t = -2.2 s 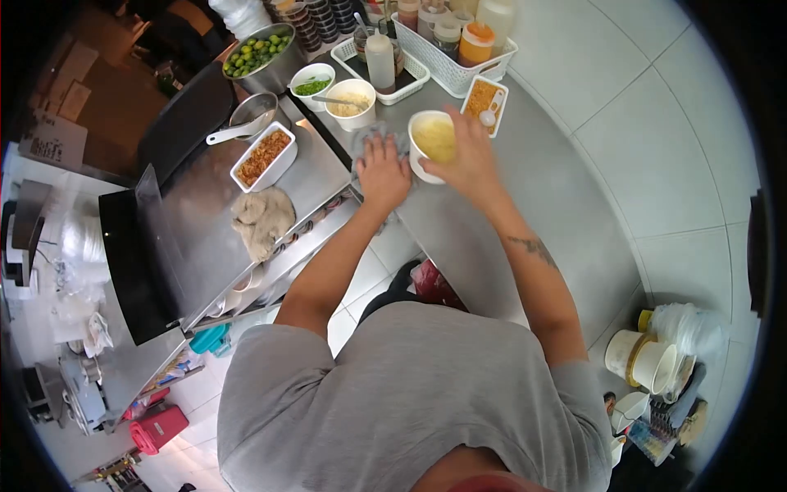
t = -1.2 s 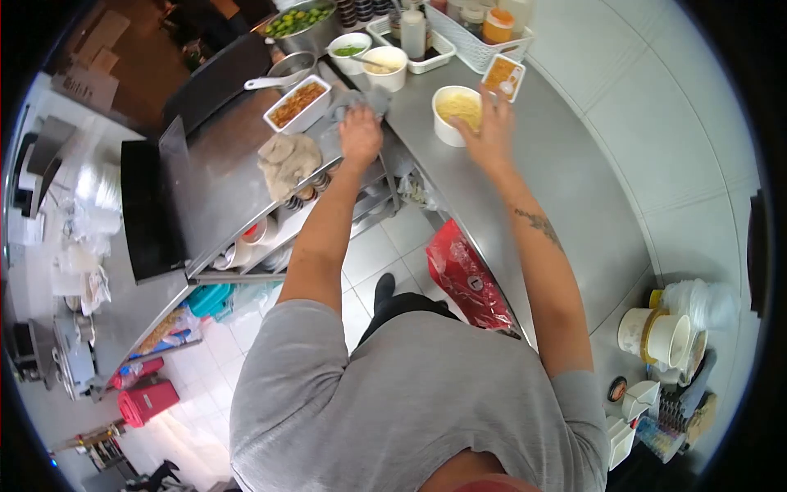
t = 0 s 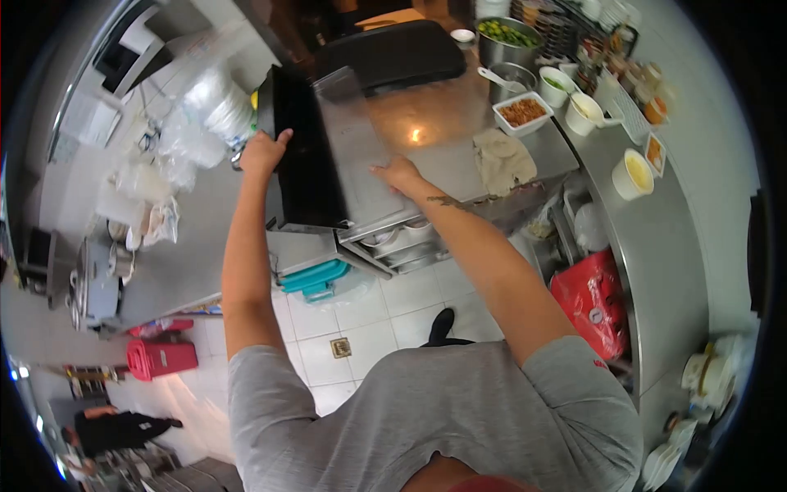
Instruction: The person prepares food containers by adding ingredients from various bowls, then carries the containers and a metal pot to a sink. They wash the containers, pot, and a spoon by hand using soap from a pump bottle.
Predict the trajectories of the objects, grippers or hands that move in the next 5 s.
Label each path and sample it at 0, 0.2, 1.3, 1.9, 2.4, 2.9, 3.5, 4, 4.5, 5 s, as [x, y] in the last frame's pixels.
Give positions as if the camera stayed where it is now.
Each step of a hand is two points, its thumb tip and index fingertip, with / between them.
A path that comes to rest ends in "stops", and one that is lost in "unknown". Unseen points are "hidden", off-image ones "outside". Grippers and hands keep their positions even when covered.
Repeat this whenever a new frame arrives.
white paper cup of yellow shreds: [633, 175] [633, 175] [633, 175] [633, 175] [633, 175] [633, 175] [633, 175] [633, 175] [652, 217] [721, 227]
long black condiment holder with clear lid: [307, 150] [314, 158] [647, 343] [686, 285] [682, 273] [692, 255] [694, 254] stops
left hand: [283, 134]/[262, 143] [287, 138]/[273, 137] [657, 330]/[649, 326] [682, 293]/[678, 296] [686, 276]/[679, 281] [703, 273]/[695, 280] [683, 290]/[677, 283] [638, 160]/[628, 150] [648, 198]/[647, 194] [601, 113]/[597, 107]
right hand: [372, 169]/[385, 175] [373, 160]/[375, 168] [667, 410]/[674, 404] [685, 332]/[693, 331] [692, 352]/[697, 361] [706, 320]/[717, 316] [709, 320]/[719, 318] [702, 280]/[706, 275] [669, 229]/[669, 218] [728, 241]/[727, 239]

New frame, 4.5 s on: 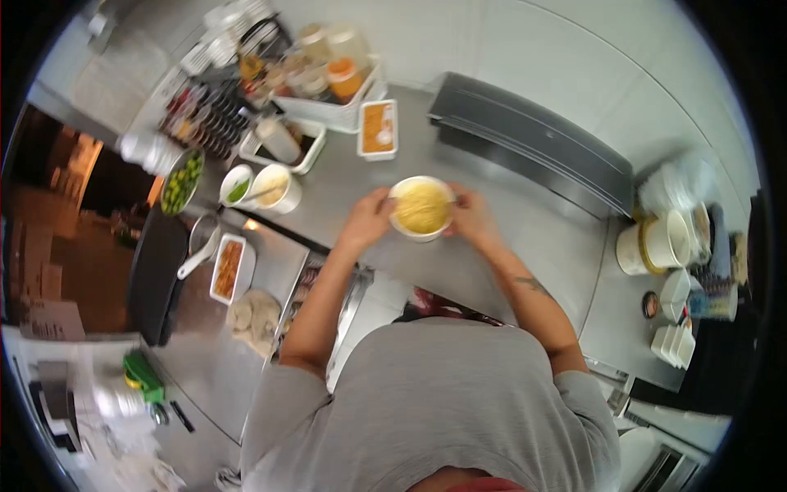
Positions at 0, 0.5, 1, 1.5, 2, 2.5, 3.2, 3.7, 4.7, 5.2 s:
white paper cup of yellow shreds: [421, 208] [530, 100] [506, 156] [563, 154] [575, 121] [559, 114] stops
white tray of orange crumbs with scoop: [378, 129] [378, 129] [378, 129] [383, 126] [428, 154] stops
white tray of brown fried bits: [231, 268] [231, 268] [231, 268] [231, 268] [231, 268] [236, 260] [474, 200] [473, 187] stops
white basket of sauce bottles: [330, 84] [330, 84] [330, 84] [330, 84] [330, 84] [330, 84] [330, 84] [327, 80] [350, 88] [351, 88]
left hand: [393, 203]/[393, 194] [252, 219]/[248, 212] [283, 224]/[262, 216] [405, 140]/[365, 106] [432, 181]/[397, 138] [246, 280]/[214, 266] [484, 227]/[452, 196] [367, 92]/[362, 83] [399, 106]/[396, 97] [265, 21]/[259, 20]
right hand: [448, 205]/[442, 186] [554, 109]/[553, 101] [539, 159]/[529, 141] [593, 171]/[588, 152] [599, 134]/[601, 130] [484, 173]/[479, 161] [607, 183]/[626, 182] [600, 179]/[620, 177] [595, 177]/[615, 173] [596, 176]/[614, 171]

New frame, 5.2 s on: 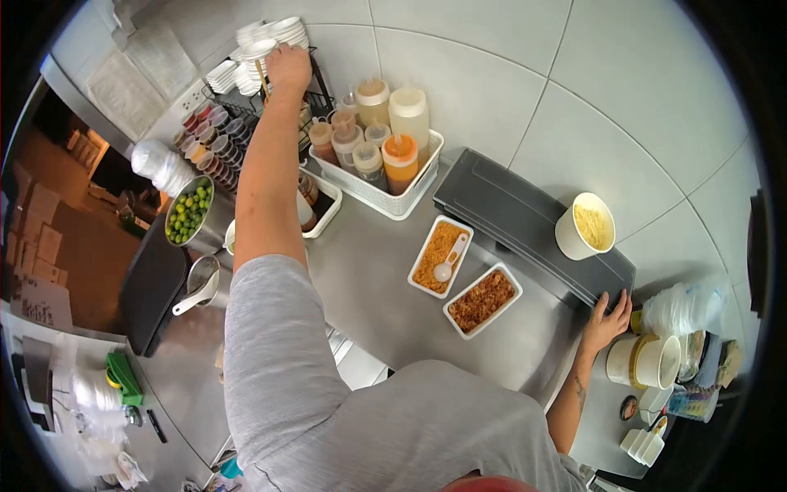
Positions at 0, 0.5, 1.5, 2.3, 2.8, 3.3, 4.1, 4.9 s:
black wire rack of small white dishes: [271, 80] [270, 83] [268, 85] [269, 109] stops
small white basket with squeeze bottle and jar: [316, 205] [316, 205] [316, 205] [316, 205] [288, 201] [329, 221] [342, 221] [342, 221]
left hand: [299, 57]/[293, 55] [300, 57]/[291, 53] [318, 65]/[312, 54] [266, 267]/[261, 265] [245, 283]/[242, 284] [257, 274]/[254, 272] [292, 328]/[286, 328] [297, 327]/[292, 327]
right hand: [606, 296]/[625, 292] [606, 295]/[624, 290] [597, 289]/[618, 287] [519, 299]/[524, 286] [313, 238]/[312, 226] [353, 254]/[359, 245] [398, 194]/[398, 192] [398, 204]/[397, 192]

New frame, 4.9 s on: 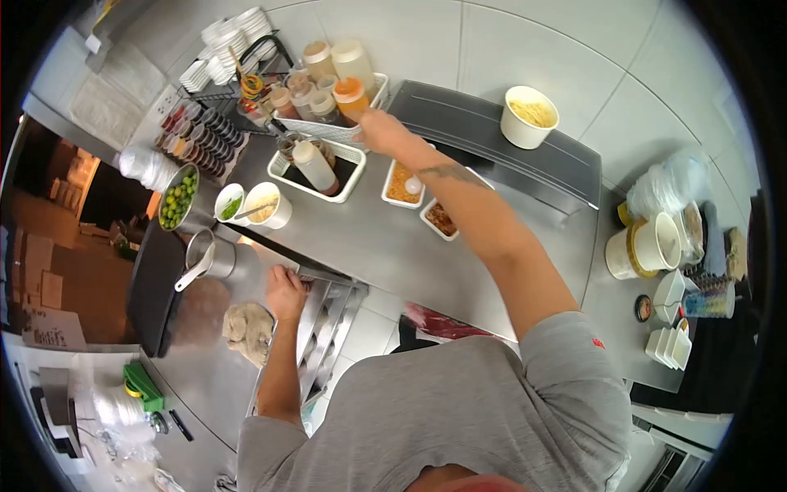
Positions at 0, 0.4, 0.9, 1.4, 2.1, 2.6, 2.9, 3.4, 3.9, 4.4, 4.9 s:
long black condiment holder with clear lid: [498, 141] [494, 137] [478, 129] [485, 137] stops
white tray of brown fried bits: [440, 219] [440, 219] [440, 219] [451, 201] [408, 181] stops
small white basket with squeeze bottle and jar: [316, 167] [316, 167] [316, 167] [316, 167] [297, 158] stops
white cup of chopped green onions: [231, 204] [231, 204] [231, 204] [231, 204] [231, 204] [231, 204] [228, 207] [248, 211] [447, 235] [475, 190] [410, 91]
white cup of pale topping with metal spoon: [267, 205] [267, 205] [267, 205] [267, 205] [267, 205] [267, 205] [266, 204] [325, 235] [532, 248] [549, 222] [558, 147]
left hand: [291, 271]/[286, 273] [290, 267]/[286, 272] [292, 264]/[284, 269] [329, 227]/[323, 232] [315, 186]/[313, 189] [224, 241]/[223, 240] [220, 237]/[218, 231] [245, 233]/[244, 222] [427, 269]/[439, 259] [463, 224]/[474, 216] [402, 111]/[411, 98]
right hand: [358, 132]/[356, 124] [586, 177]/[602, 177] [566, 169]/[592, 166] [468, 210]/[477, 195] [424, 189]/[436, 175] [351, 195]/[354, 179] [266, 211]/[273, 194] [339, 242]/[340, 217] [547, 276]/[556, 250] [579, 246]/[576, 218] [581, 166]/[582, 149]

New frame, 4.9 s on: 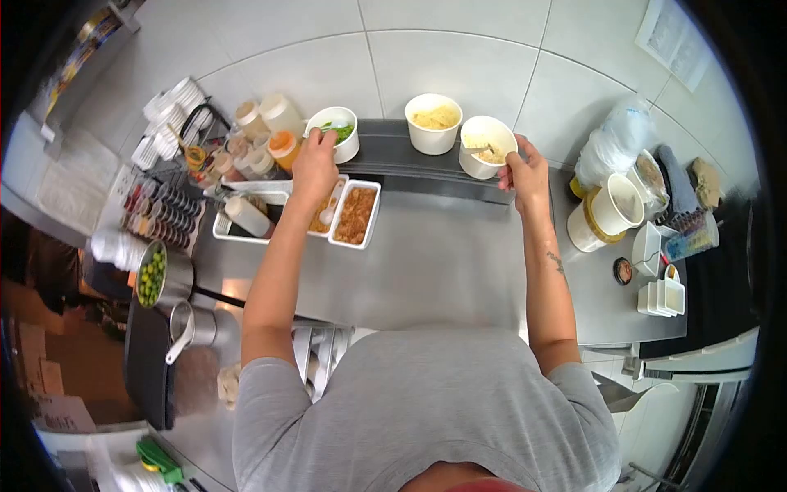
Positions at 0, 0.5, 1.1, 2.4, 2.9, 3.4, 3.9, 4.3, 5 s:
white paper cup of yellow shreds: [433, 123] [441, 121] [480, 126] [480, 126] [480, 126] [480, 126] [480, 126] [484, 128] [457, 274]
white cup of chopped green onions: [333, 133] [349, 122] [353, 122] [378, 116] stops
white cup of pale topping with metal spoon: [487, 146] [485, 167] [415, 122] [434, 119] [434, 119] [434, 119] [434, 119] [426, 116] [427, 238]
empty white rectangular tray: [647, 247] [647, 247] [647, 247] [647, 247] [647, 247] [648, 246] [685, 235] [556, 253] [544, 258]
left hand: [329, 155]/[335, 140] [430, 133]/[425, 118] [348, 134]/[349, 127] [451, 276]/[451, 264] [470, 295]/[469, 283] [470, 295]/[470, 285] [471, 272]/[467, 266] [466, 116]/[454, 110] [446, 255]/[436, 254]
right hand: [511, 158]/[510, 140] [509, 176]/[510, 160] [428, 128]/[441, 113] [607, 246]/[626, 245] [637, 253]/[658, 251] [645, 262]/[648, 257] [684, 254]/[687, 251] [545, 297]/[553, 281] [529, 286]/[563, 263]

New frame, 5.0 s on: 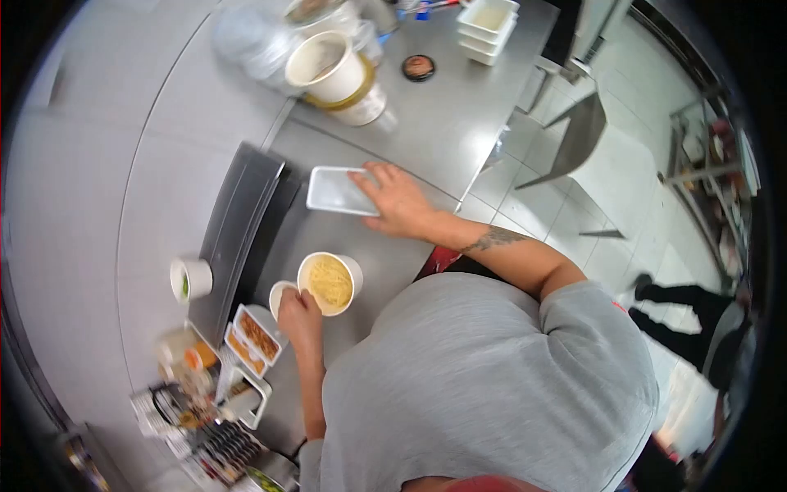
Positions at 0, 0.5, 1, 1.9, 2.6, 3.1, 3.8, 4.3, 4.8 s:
long black condiment holder with clear lid: [242, 240] [242, 240] [242, 240] [235, 245] [230, 243] [227, 239] [226, 246] [223, 257] [223, 257]
white cup of chopped green onions: [191, 279] [190, 279] [272, 230] hidden [300, 225] [300, 225] [300, 225] [308, 226] [232, 259]
empty white rectangular tray: [343, 191] [351, 183] [332, 161] [238, 253] [213, 232] [231, 191] [227, 196] stops
left hand: [304, 291]/[300, 300] [194, 290]/[186, 289] [282, 251]/[278, 247] [241, 249]/[234, 241] [193, 217]/[194, 212] [193, 210]/[192, 208] [256, 237]/[245, 227] [280, 270]/[264, 267] [299, 302]/[286, 286]
right hand: [367, 219]/[354, 173] [386, 203]/[371, 153] [382, 176]/[363, 119] [299, 242]/[257, 198] [260, 221]/[238, 190] [254, 201]/[255, 166] [338, 167]/[332, 146] [359, 176]/[344, 166] [290, 179]/[275, 167]

